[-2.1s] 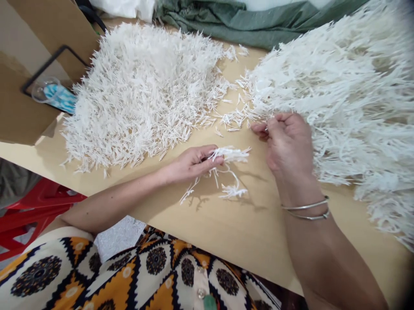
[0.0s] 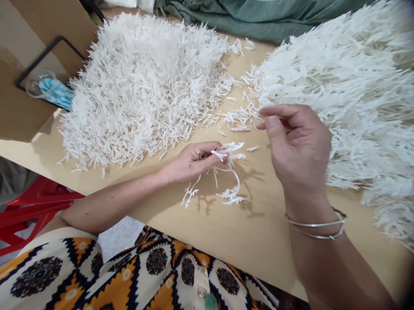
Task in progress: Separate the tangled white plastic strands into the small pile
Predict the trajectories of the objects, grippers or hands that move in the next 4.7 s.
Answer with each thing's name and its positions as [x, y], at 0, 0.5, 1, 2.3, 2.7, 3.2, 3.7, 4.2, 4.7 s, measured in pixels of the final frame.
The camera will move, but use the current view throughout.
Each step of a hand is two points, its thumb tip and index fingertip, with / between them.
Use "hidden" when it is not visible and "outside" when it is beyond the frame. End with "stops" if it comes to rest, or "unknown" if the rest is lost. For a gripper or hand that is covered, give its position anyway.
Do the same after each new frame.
white plastic branched sprig: [220, 167] [215, 159] [214, 153] [215, 161] [215, 162] [221, 142] [218, 132] [212, 140] [208, 168]
left hand: [235, 157]/[226, 167] [231, 149]/[219, 152] [224, 143]/[220, 143] [230, 148]/[219, 153] [231, 159]/[223, 164] [212, 133]/[224, 129] [214, 145]/[220, 128] [199, 139]/[199, 138] [208, 150]/[200, 161]
right hand: [263, 122]/[259, 115] [230, 150]/[227, 154] [226, 149]/[222, 153] [242, 138]/[243, 120] [232, 139]/[233, 144] [262, 124]/[260, 109] [296, 131]/[293, 99] [264, 128]/[252, 113] [224, 140]/[230, 125]

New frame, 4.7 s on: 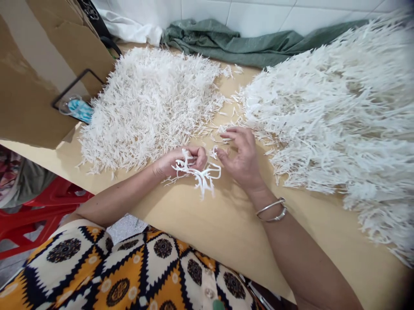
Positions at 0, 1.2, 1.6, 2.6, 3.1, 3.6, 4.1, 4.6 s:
white plastic branched sprig: [197, 171] [199, 229] [153, 249] hidden hidden hidden hidden hidden
large heap of tangled long white plastic strands: [340, 116] [340, 116] [340, 116] [340, 116] [377, 137] [402, 120] [401, 137] [391, 141]
left hand: [199, 157]/[194, 166] [211, 214]/[201, 210] [177, 223]/[182, 213] [266, 169]/[264, 155] [263, 122]/[254, 120] [279, 119]/[270, 120] [297, 150]/[295, 147] [229, 95]/[232, 91]
right hand: [215, 149]/[220, 137] [237, 138]/[235, 131] [235, 139]/[232, 133] [285, 121]/[277, 109] [266, 118]/[276, 89] [310, 84]/[301, 79] [330, 79]/[332, 73] [314, 89]/[314, 81]

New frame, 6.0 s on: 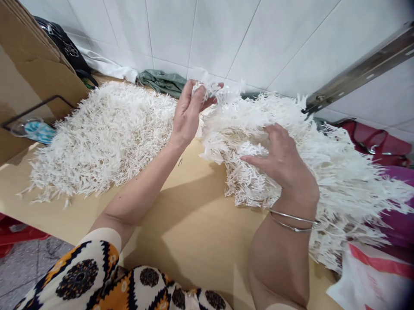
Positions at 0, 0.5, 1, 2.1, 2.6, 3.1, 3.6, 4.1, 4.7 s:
white plastic strand cluster: [217, 91] [230, 72] [223, 97] [232, 137] [169, 5] [216, 174] [191, 185] [175, 199] [179, 194]
large heap of tangled long white plastic strands: [307, 168] [310, 169] [312, 169] hidden hidden [210, 165] stops
left hand: [203, 82]/[209, 87] [219, 60]/[213, 89] [229, 74]/[215, 96] [220, 142]/[205, 154] unknown

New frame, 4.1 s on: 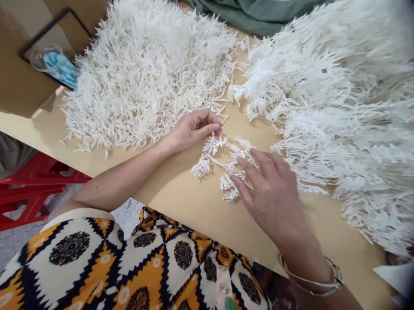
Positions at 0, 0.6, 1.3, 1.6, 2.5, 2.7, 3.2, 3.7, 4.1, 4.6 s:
white plastic strand cluster: [223, 160] [226, 156] [231, 158] [231, 156] [228, 157] [233, 158] stops
left hand: [225, 125]/[218, 128] [230, 138]/[222, 117] [233, 144]/[223, 146] [231, 134]/[225, 139] [234, 146]/[214, 151] [237, 148]/[218, 155] [236, 138]/[213, 149] [236, 141]/[217, 152] [233, 135]/[220, 148] [237, 143]/[217, 152]
right hand: [235, 175]/[237, 158] [231, 136]/[230, 136] [242, 127]/[243, 130] [242, 133]/[236, 118] [238, 130]/[236, 132] [244, 123]/[239, 126] [239, 129]/[236, 123] [246, 123]/[244, 117] [233, 133]/[232, 131] [245, 123]/[241, 129]

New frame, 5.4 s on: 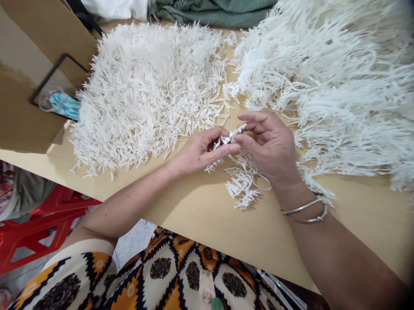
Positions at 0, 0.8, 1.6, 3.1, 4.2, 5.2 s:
white plastic strand cluster: [238, 164] [235, 162] [245, 165] [255, 179] [241, 170] [233, 168]
left hand: [244, 147]/[226, 150] [234, 133]/[218, 142] [236, 147]/[229, 152] [247, 173]/[237, 176] [239, 145]/[223, 153] [228, 140]/[221, 151]
right hand: [230, 136]/[237, 119] [233, 139]/[232, 136] [253, 124]/[252, 126] [251, 124]/[242, 118] [238, 141]/[230, 135] [235, 133]/[232, 137]

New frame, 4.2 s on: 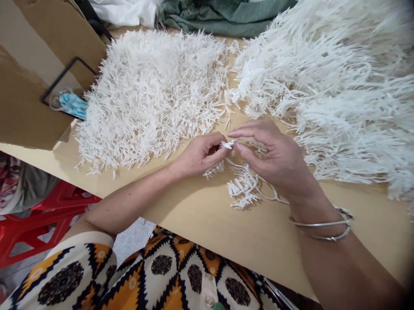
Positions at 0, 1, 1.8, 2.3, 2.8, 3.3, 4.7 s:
white plastic strand cluster: [239, 172] [232, 171] [236, 169] [232, 169] [242, 169] [233, 163] [255, 190]
left hand: [238, 149]/[223, 156] [227, 144]/[220, 154] [229, 148]/[219, 157] [231, 148]/[215, 157] [242, 147]/[230, 158] [230, 132]/[225, 139] [245, 164]/[241, 165]
right hand: [237, 145]/[229, 138] [235, 137]/[232, 140] [237, 141]/[234, 140] [237, 135]/[238, 138] [248, 126]/[249, 118] [228, 143]/[231, 140] [253, 156]/[270, 159]

